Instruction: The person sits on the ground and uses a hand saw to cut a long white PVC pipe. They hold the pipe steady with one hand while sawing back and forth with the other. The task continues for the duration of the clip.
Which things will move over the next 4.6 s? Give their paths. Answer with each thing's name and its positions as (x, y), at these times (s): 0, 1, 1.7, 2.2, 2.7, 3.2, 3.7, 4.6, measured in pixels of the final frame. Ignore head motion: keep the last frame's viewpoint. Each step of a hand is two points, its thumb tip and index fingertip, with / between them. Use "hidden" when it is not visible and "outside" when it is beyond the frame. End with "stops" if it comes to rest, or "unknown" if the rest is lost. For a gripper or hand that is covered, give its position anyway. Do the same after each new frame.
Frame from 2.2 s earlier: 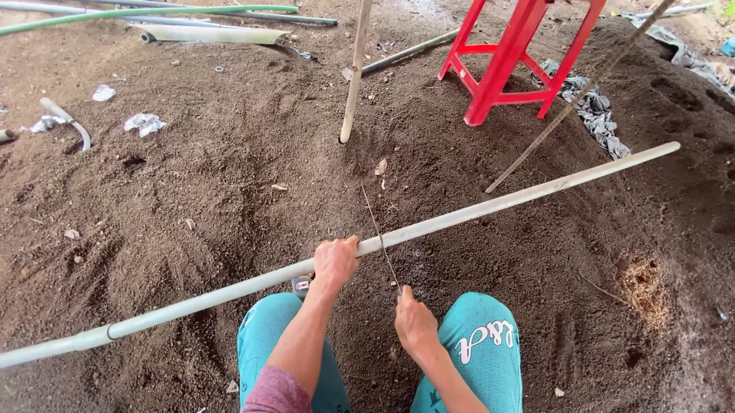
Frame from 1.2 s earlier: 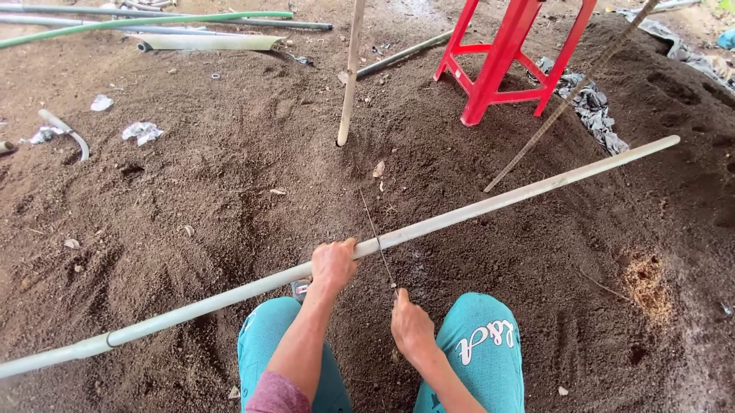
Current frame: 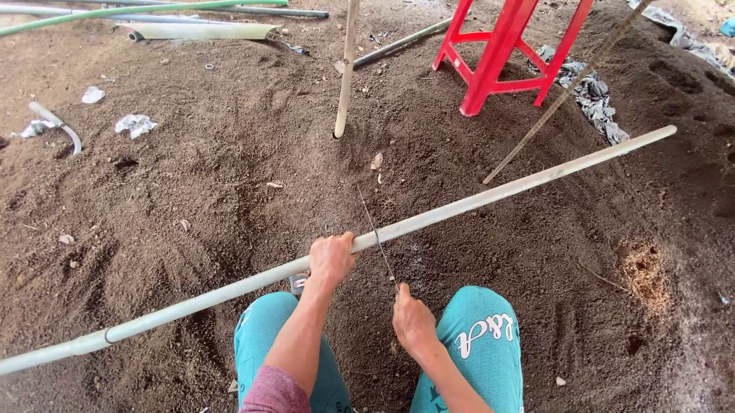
thin-bladed hand saw: (381, 249) (379, 245) (386, 265) (385, 264) (385, 266) (385, 263) (381, 252) (385, 260)
right hand: (399, 299)/(402, 299) (395, 289)/(398, 294) (403, 317)/(406, 318) (402, 319)/(406, 319) (403, 319)/(406, 318) (405, 311)/(407, 313) (399, 300)/(398, 301) (401, 307)/(403, 303)

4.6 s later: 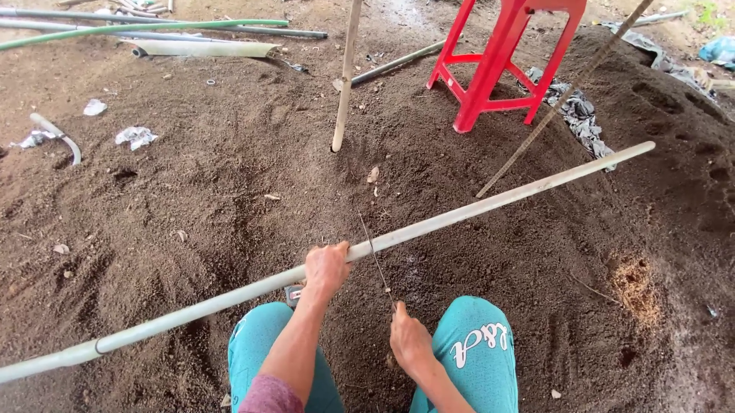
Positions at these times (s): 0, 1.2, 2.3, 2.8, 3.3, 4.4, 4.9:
thin-bladed hand saw: (380, 270) (383, 273) (374, 251) (375, 250) (375, 251) (381, 272) (382, 273)
right hand: (397, 317)/(399, 313) (396, 325)/(399, 325) (390, 294)/(393, 301) (388, 293)/(390, 298) (389, 296)/(392, 298) (396, 321)/(398, 322) (398, 324)/(399, 323)

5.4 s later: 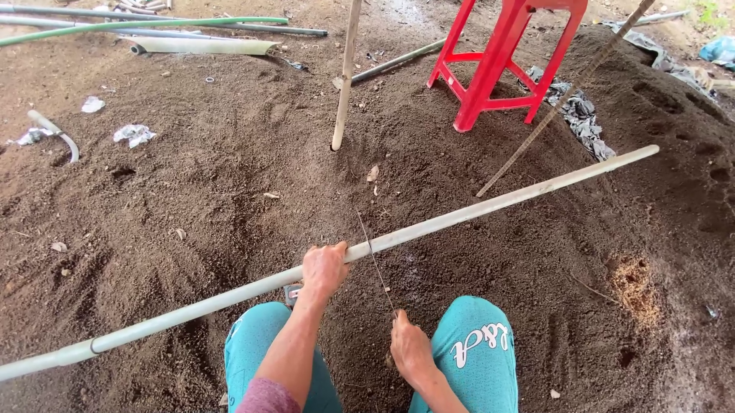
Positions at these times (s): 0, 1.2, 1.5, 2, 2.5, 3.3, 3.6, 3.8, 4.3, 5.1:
thin-bladed hand saw: (379, 271) (374, 256) (376, 256) (372, 251) (371, 244) (374, 252) (378, 265) (371, 245) (370, 241) (376, 260)
right hand: (396, 323)/(398, 320) (391, 302)/(393, 309) (393, 302)/(395, 312) (388, 299)/(391, 304) (387, 292)/(394, 299) (392, 299)/(397, 306) (392, 313)/(396, 321) (387, 293)/(392, 300) (386, 290)/(390, 298) (392, 315)/(397, 320)

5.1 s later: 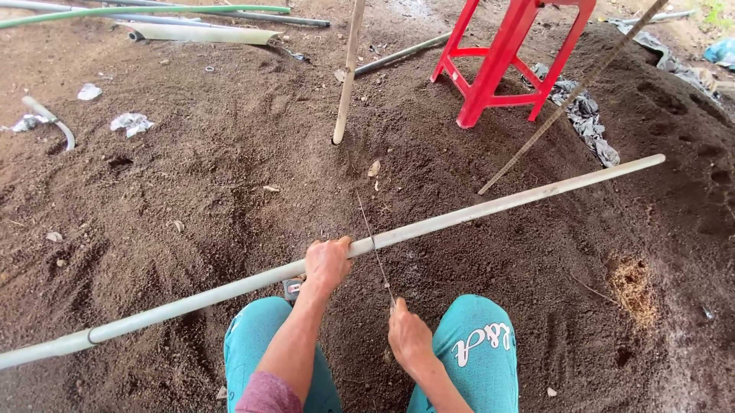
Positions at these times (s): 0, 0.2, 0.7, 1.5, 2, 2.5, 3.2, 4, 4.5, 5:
thin-bladed hand saw: (378, 256) (373, 241) (374, 243) (380, 258) (378, 254) (378, 252) (379, 252) (376, 245) (376, 244) (379, 251)
right hand: (393, 311)/(398, 315) (388, 291)/(392, 298) (388, 294)/(393, 298) (397, 312)/(401, 318) (395, 307)/(399, 309) (394, 301)/(398, 309) (394, 305)/(396, 310) (391, 296)/(395, 296) (389, 297)/(392, 297) (392, 304)/(396, 311)

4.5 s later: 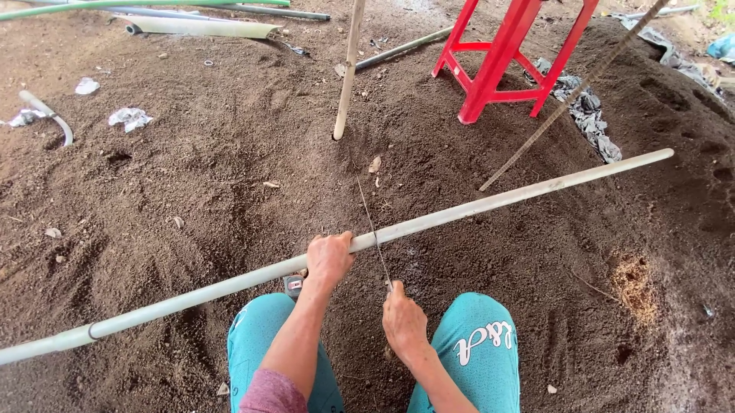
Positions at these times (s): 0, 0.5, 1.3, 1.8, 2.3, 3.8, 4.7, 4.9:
thin-bladed hand saw: (377, 241) (380, 248) (377, 243) (378, 249) (379, 252) (381, 258) (381, 257) (376, 245)
right hand: (389, 294)/(392, 294) (392, 301)/(395, 308) (389, 292)/(392, 296) (391, 300)/(394, 302) (392, 305)/(395, 308) (392, 311)/(396, 309) (393, 312)/(389, 305) (388, 293)/(387, 295)

